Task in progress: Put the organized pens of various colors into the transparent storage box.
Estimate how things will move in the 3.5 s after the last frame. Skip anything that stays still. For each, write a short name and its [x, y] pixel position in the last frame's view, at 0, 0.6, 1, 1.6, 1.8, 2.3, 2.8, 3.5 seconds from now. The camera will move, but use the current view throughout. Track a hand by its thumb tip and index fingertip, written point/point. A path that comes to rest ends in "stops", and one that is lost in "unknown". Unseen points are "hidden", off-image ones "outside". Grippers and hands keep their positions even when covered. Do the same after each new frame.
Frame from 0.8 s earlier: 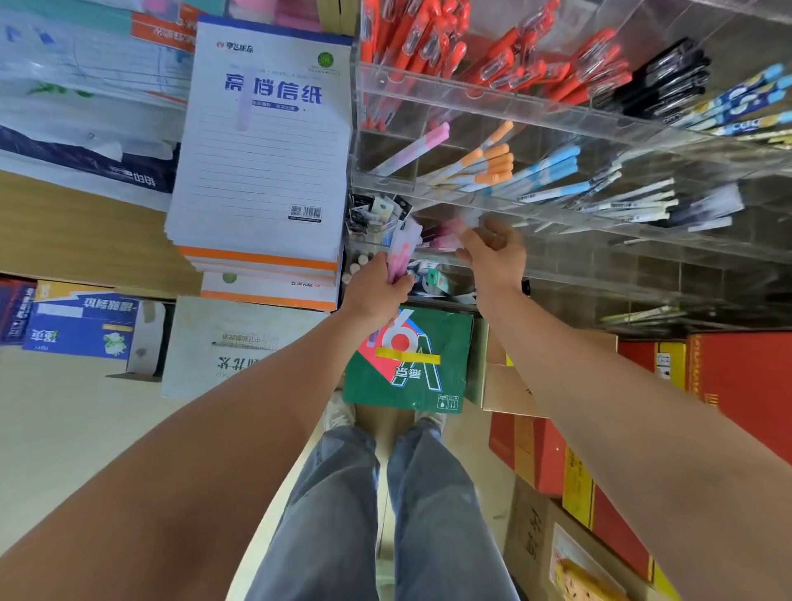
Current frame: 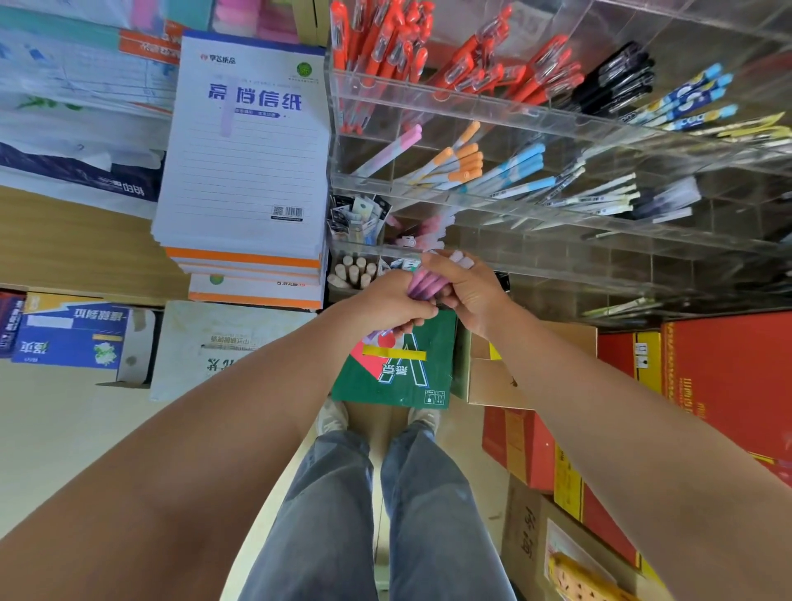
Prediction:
bunch of pink and purple pens: [424, 288] [451, 235] [440, 224] [434, 226] [426, 227] [422, 232] stops
left hand: [429, 311]/[425, 310] [405, 275]/[391, 236] [403, 275]/[390, 219] [404, 279]/[406, 221] [407, 279]/[397, 222] [408, 280]/[408, 217] [395, 270]/[404, 214] [395, 262]/[393, 203]
right hand: [420, 261]/[433, 263] [487, 210]/[508, 217] [474, 201]/[483, 208] [454, 224]/[464, 216] [433, 217]/[452, 211] [431, 250]/[448, 209] [434, 254]/[442, 215] [427, 273]/[433, 227]

